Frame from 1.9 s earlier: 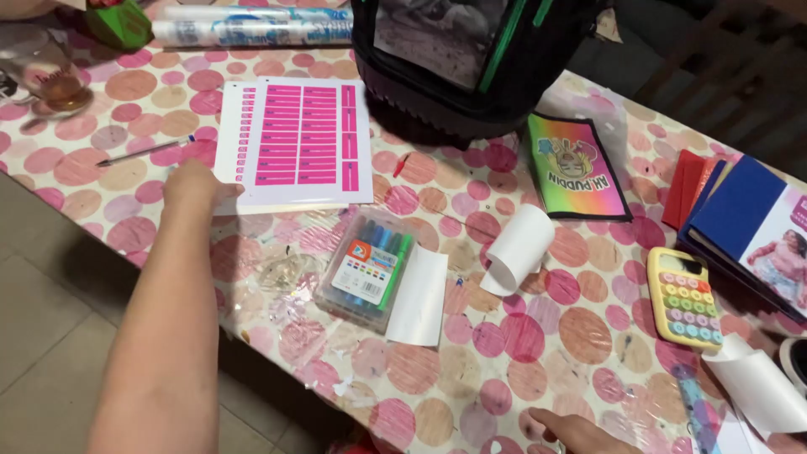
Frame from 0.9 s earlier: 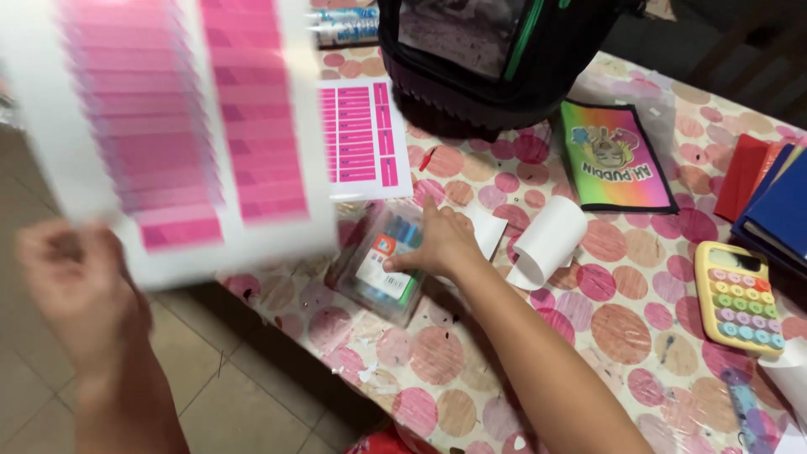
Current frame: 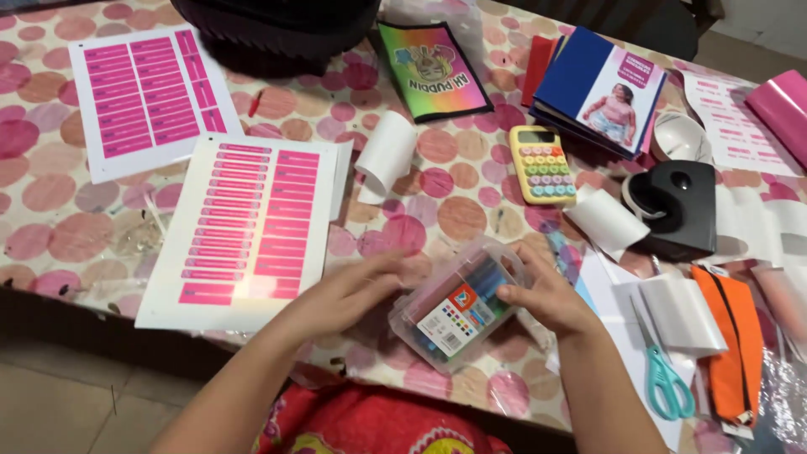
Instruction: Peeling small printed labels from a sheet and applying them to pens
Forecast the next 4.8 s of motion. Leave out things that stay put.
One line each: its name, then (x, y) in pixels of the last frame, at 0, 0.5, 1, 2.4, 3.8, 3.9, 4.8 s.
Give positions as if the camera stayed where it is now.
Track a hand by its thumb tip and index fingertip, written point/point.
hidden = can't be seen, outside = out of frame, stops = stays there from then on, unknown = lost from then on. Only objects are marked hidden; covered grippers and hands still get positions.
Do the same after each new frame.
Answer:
clear plastic marker case: (456, 303) (476, 299) (492, 316) (492, 332) stops
light pink marker: hidden hidden (461, 299) (431, 305) (466, 337) (460, 335) (487, 340)
bunch of red, magenta, orange, yellow and purple markers: hidden hidden (492, 311) (460, 319) (477, 336) (472, 339) (505, 324)
bunch of green, blue and dark markers: hidden hidden (555, 324) (513, 354) stops
left hand: (396, 277)/(413, 248) (488, 288)/(497, 240) (473, 294)/(477, 237) (432, 273)/(437, 237) (437, 280)/(441, 248) (433, 280)/(441, 247) (436, 285)/(448, 249)
right hand: (491, 290)/(498, 261) (521, 250)/(512, 242) (556, 287)/(559, 245) (458, 315)/(436, 276) (469, 315)/(460, 316) (471, 315)/(460, 315) (489, 325)/(478, 330)

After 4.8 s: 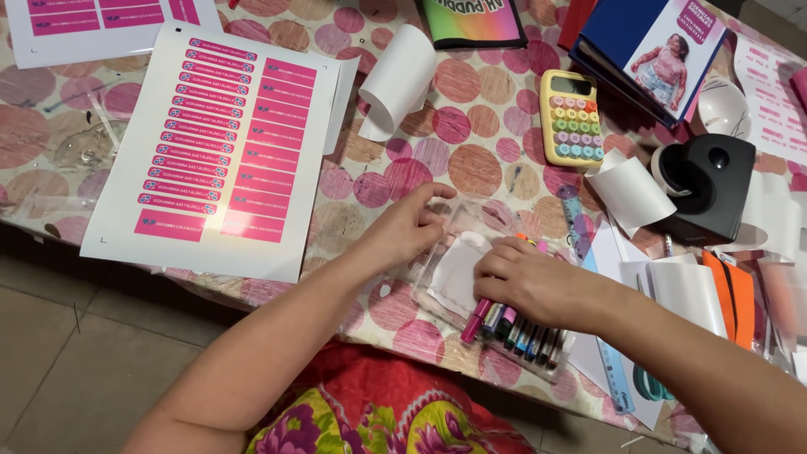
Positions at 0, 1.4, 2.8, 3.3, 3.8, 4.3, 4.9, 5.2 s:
clear plastic marker case: (489, 290) (474, 277) (470, 281) (473, 279) (460, 303) (457, 305) (463, 308) (445, 304)
light pink marker: (484, 303) (486, 193) (486, 193) (486, 193) (486, 193) (496, 187) (491, 191) (404, 229)
bunch of red, magenta, orange, yellow and purple markers: (511, 290) (490, 142) stops
bunch of green, blue and dark markers: (532, 338) (505, 321) (525, 347) (556, 348) (529, 167) (543, 186) stops
left hand: (441, 240)/(459, 201) (437, 242)/(451, 217) (439, 244)/(453, 220) (437, 242)/(451, 219) (413, 279)/(421, 247) (422, 265)/(423, 218) (445, 269)/(455, 229) (402, 240)/(400, 194)
right hand: (492, 289)/(479, 292) (502, 312)/(484, 278) (531, 331)/(526, 330) (549, 349)/(529, 338) (557, 192)/(538, 153) (516, 213)/(512, 219) (517, 224)/(502, 219) (409, 256)/(418, 221)

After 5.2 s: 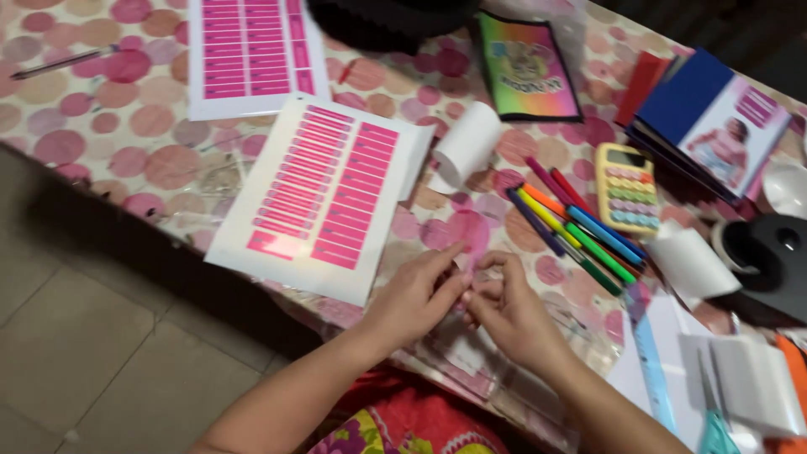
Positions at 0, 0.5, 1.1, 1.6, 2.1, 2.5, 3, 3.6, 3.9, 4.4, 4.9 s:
white sheet of rounded and rectangular pink labels: (322, 195) (322, 195) (322, 195) (322, 195) (322, 195) (327, 199) (319, 199) (320, 189) (298, 195) (262, 207) (268, 208)
light pink marker: (468, 271) (418, 257) (445, 241) (425, 236) (436, 230) (416, 230) stops
left hand: (468, 280)/(468, 240) (399, 279)/(404, 254) (408, 266)/(414, 251) (389, 249)/(394, 237) (410, 241)/(413, 233) (283, 217)/(256, 195) (254, 225)/(232, 207) (296, 267)/(298, 260) (311, 279)/(313, 276) (307, 290)/(291, 309) (313, 292)/(279, 317)
right hand: (469, 297)/(479, 267) (445, 257)/(443, 237) (439, 261)/(442, 247) (465, 253)/(468, 233) (469, 244)/(467, 228) (452, 231)/(452, 215) (364, 284)/(357, 257) (311, 258)/(303, 242) (313, 259)/(310, 243) (315, 282)/(312, 255) (331, 280)/(318, 258)

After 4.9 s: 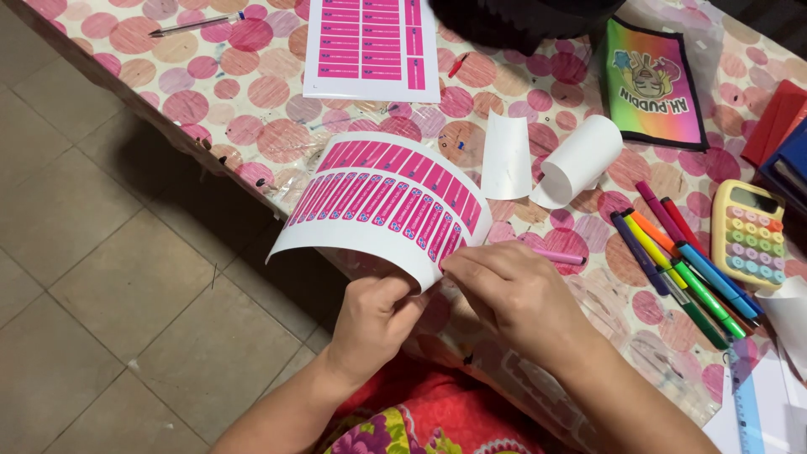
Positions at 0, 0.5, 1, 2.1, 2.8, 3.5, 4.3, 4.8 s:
white sheet of rounded and rectangular pink labels: (388, 202) (385, 202) (385, 203) (397, 198) (435, 259) (461, 285) stops
left hand: (422, 293)/(388, 313) (414, 296)/(390, 314) (411, 297)/(385, 313) (333, 239)/(325, 217) (379, 258)/(391, 264) (413, 277)/(407, 310) (427, 278)/(399, 320) (427, 274)/(396, 319)
right hand: (455, 290)/(445, 264) (452, 285)/(446, 262) (458, 283)/(448, 261) (558, 310)/(506, 265) (412, 324)/(403, 299) (433, 317)/(442, 308) (450, 315)/(451, 312) (455, 317)/(466, 322)

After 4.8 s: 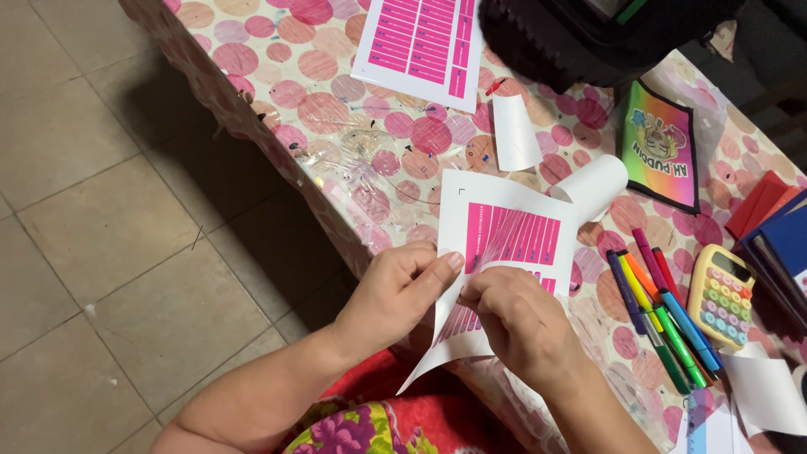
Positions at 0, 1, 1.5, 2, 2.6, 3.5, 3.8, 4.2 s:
left hand: (457, 259)/(418, 295) (461, 266)/(456, 215) (455, 272)/(448, 216) (461, 274)/(453, 224) (460, 276)/(458, 227) (461, 280)/(461, 231) (460, 283)/(460, 236) (461, 284)/(460, 238)
right hand: (477, 302)/(487, 308) (471, 304)/(515, 329) (476, 305)/(490, 308) (476, 304)/(499, 320) (476, 308)/(493, 318) (478, 312)/(489, 304) (481, 312)/(482, 307) (481, 311)/(506, 331)

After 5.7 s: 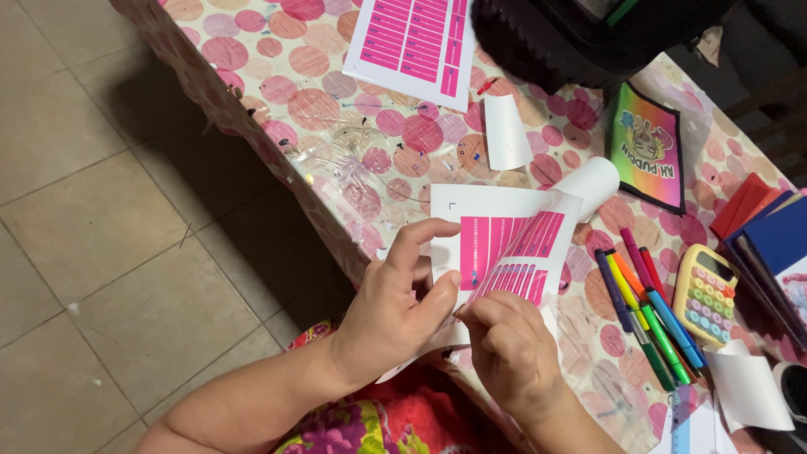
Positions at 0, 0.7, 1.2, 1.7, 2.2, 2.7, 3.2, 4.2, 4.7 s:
white sheet of rounded and rectangular pink labels: (492, 271) (493, 271) (493, 271) (488, 272) (488, 267) (441, 189) (404, 146) stops
small pink name label: hidden hidden hidden hidden (452, 336) (496, 324) (515, 289) (537, 248) (557, 257)
left hand: (453, 279)/(457, 231) (452, 279)/(456, 234) (455, 279)/(458, 234) (453, 275)/(455, 231) (445, 268)/(446, 222) (380, 170)/(373, 133) (425, 150)/(419, 136) (513, 247)/(514, 243) (523, 245)/(527, 242)
right hand: (476, 318)/(494, 341) (476, 321)/(494, 343) (473, 318)/(501, 344) (466, 316)/(509, 346) (471, 318)/(496, 337) (523, 340)/(515, 322) (640, 311)/(636, 303) (566, 255)/(571, 253) (571, 265)/(576, 265)

